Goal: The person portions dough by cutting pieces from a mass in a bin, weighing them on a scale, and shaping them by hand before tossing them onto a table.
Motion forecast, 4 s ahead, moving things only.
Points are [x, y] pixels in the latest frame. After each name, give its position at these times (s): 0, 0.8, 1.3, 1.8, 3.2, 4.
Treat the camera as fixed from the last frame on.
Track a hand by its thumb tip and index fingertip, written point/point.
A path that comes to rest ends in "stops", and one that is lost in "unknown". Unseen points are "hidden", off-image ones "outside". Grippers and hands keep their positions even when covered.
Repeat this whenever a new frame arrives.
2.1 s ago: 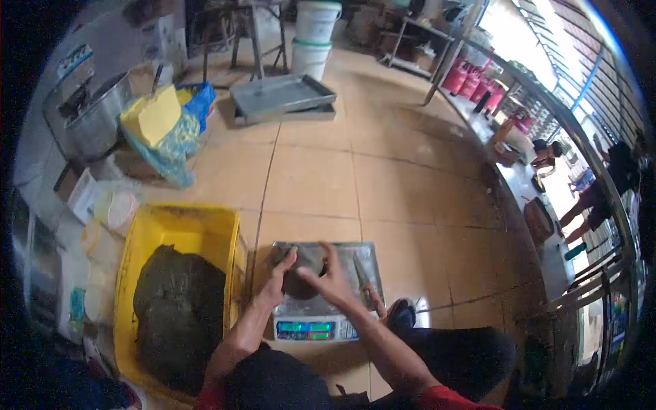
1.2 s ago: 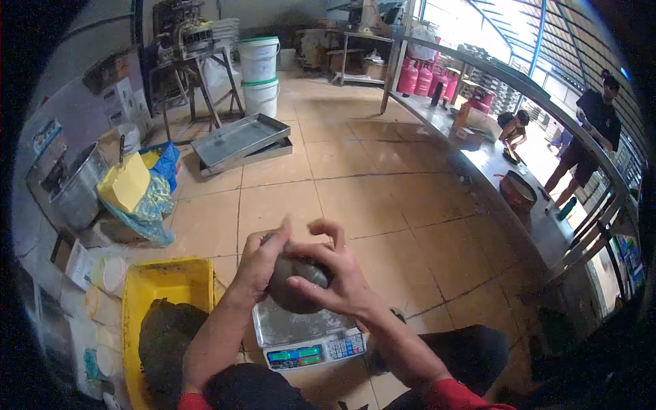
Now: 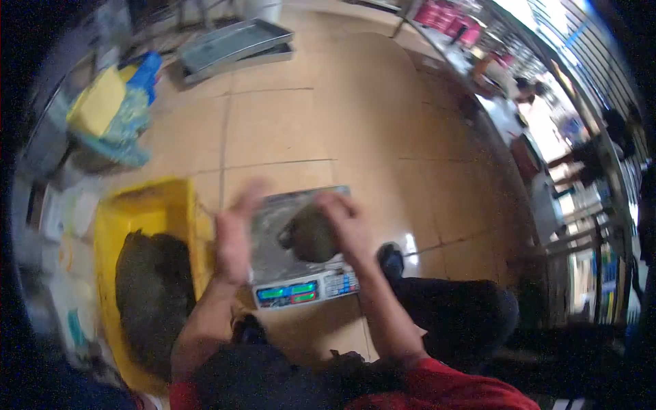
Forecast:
knife with a reddish-brown handle: [351, 240] [351, 240] [351, 240] [346, 236] hidden [321, 187]
dark green dough portion: [313, 235] [309, 248] hidden hidden hidden hidden
dark green dough portion: hidden hidden hidden hidden [137, 315] [291, 238]
left hand: [226, 207]/[266, 197] [281, 207]/[296, 198] [276, 165]/[289, 160] [124, 298]/[115, 293] [101, 346]/[99, 326] [183, 230]/[165, 213]
right hand: [319, 206]/[313, 197] [327, 225]/[320, 223] [612, 157]/[618, 166] [345, 250]/[348, 242] [185, 353]/[169, 352] [337, 213]/[332, 196]

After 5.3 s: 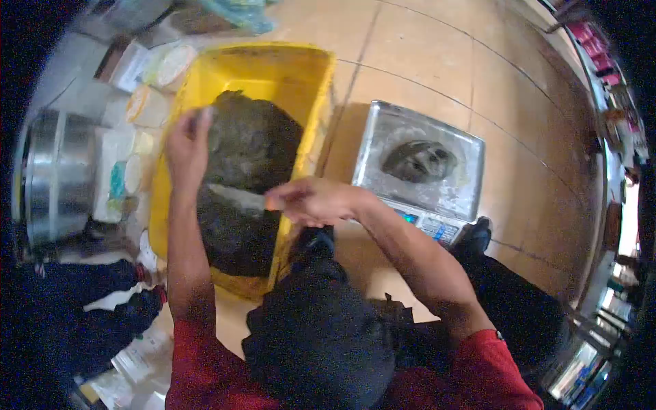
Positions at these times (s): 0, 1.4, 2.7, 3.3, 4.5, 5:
knife with a reddish-brown handle: [254, 201] [472, 190] stops
dark green dough portion: [418, 162] [390, 123] [424, 144] [624, 153] [491, 163] [423, 180]
left hand: [213, 117]/[211, 118] [373, 84]/[383, 88] [435, 97]/[429, 89] unknown
right hand: [293, 211]/[277, 205] [415, 163]/[428, 154] [463, 119]/[448, 111] unknown

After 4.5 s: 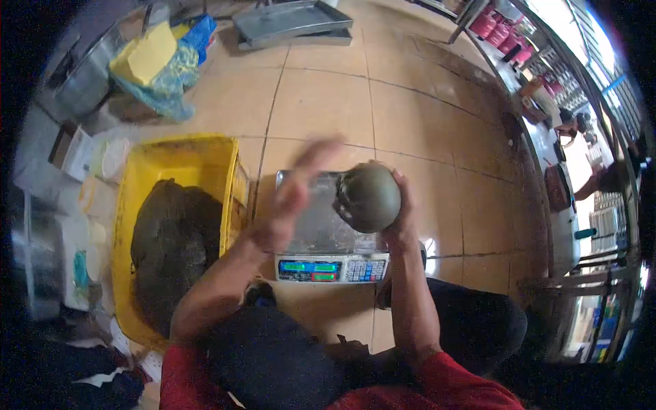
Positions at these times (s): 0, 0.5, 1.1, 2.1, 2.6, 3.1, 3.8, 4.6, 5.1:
knife with a reddish-brown handle: [386, 223] [386, 223] [386, 223] [386, 223] [386, 223] [386, 223] [386, 223] [165, 246] [222, 226]
dark green dough portion: [368, 198] [336, 229] [583, 148] hidden hidden hidden hidden hidden hidden
left hand: [307, 188]/[330, 162] [319, 202]/[336, 212] [331, 103]/[348, 106] [135, 298]/[138, 289] [156, 264]/[162, 256] [222, 217]/[229, 210] [173, 206]/[156, 195] [148, 288]/[154, 283] [152, 318]/[148, 302]
right hand: [393, 173]/[369, 165] [341, 205]/[353, 203] [594, 164]/[592, 157] [212, 221]/[226, 207] [217, 217]/[227, 209] [318, 227]/[329, 203] [297, 228]/[293, 213] [190, 245]/[184, 241] [195, 288]/[182, 285]

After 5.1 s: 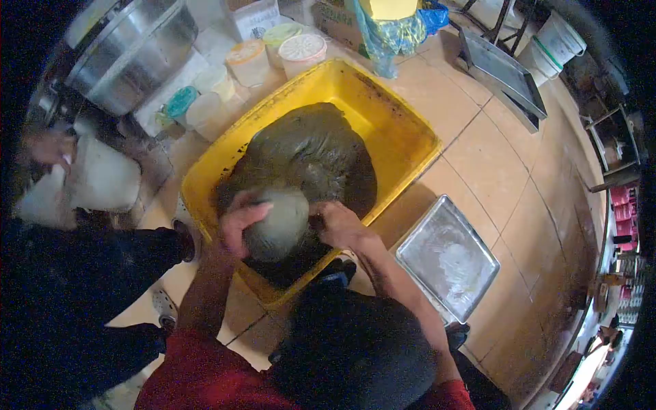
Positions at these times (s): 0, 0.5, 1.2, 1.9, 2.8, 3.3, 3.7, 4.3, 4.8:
knife with a reddish-brown handle: [397, 205] [465, 242] [502, 268] [475, 287] [479, 275] [473, 287] [473, 301] stops
dark green dough portion: [275, 222] [438, 194] [463, 269] [459, 270] [457, 270] [465, 269] [449, 237] [475, 212] [523, 274]
left hand: [257, 221]/[263, 202] [493, 200]/[452, 152] [475, 207]/[473, 194] [451, 263]/[455, 251] [333, 178]/[322, 163] [459, 271]/[475, 258] [454, 226]/[462, 224] [469, 201]/[475, 184] [487, 215]/[482, 197]
right hand: [324, 230]/[311, 216] [462, 269]/[463, 252] [489, 289]/[494, 278] [476, 304]/[475, 289] [470, 300]/[476, 280] [463, 293]/[468, 287] [439, 286]/[451, 274] [421, 263]/[438, 251] [552, 265]/[536, 252]

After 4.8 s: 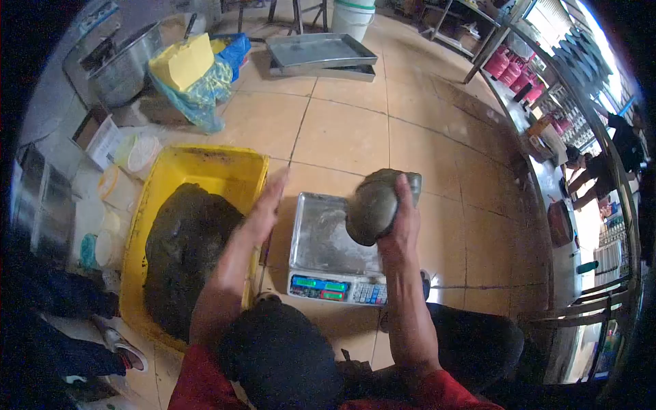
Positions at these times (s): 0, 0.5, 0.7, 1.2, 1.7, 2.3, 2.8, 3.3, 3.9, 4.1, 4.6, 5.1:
knife with a reddish-brown handle: [390, 253] [390, 253] [390, 253] [390, 253] [390, 253] [390, 253] [390, 253] [390, 253] [390, 253] [390, 253] [399, 253] [319, 192]
dark green dough portion: [377, 206] [329, 219] [319, 223] [377, 167] [387, 177] [350, 246] [336, 233] [330, 241] [507, 177] hidden hidden hidden
left hand: [295, 191]/[298, 177] [302, 177]/[330, 194] [323, 200]/[320, 196] [359, 184]/[330, 105] [408, 134]/[405, 138] [409, 254]/[419, 194] [325, 276]/[320, 264] [317, 223]/[333, 230] [333, 163]/[344, 173] [318, 164]/[329, 172] [200, 219]/[197, 213] [197, 256]/[171, 230]
right hand: [393, 177]/[372, 180] [359, 197]/[340, 196] [339, 196]/[330, 208] [366, 209]/[401, 144] [409, 168]/[417, 145] [388, 171]/[409, 141] [359, 181]/[360, 175] [332, 219]/[341, 225] [520, 182]/[524, 175] unknown

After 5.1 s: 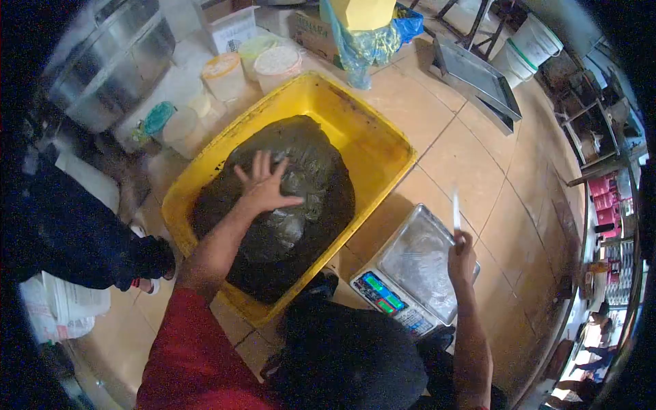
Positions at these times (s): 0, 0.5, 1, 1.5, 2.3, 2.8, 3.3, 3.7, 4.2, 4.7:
knife with a reddish-brown handle: [457, 225] [328, 189] [298, 223] [425, 247] [466, 288] [464, 289] [472, 313] [472, 313] [472, 313] hidden
dark green dough portion: hidden [278, 208] [254, 214] [420, 210] [437, 274] [440, 272] [451, 215] [478, 270] [523, 293] [564, 303]
left hand: [297, 203]/[283, 159] [277, 191]/[282, 195] [245, 211]/[257, 191] [462, 202]/[424, 153] [435, 258]/[441, 237] [443, 288]/[454, 274] [440, 175]/[455, 192] [459, 219]/[454, 211] [513, 280]/[510, 258] [575, 264]/[564, 259]
right hand: [455, 247]/[457, 236] [345, 201]/[341, 199] [308, 234]/[298, 221] [420, 273]/[420, 255] [453, 302]/[457, 288] [450, 297]/[454, 292] [426, 280]/[429, 270] [506, 261]/[487, 253] [501, 296]/[516, 279] [561, 293]/[561, 284]

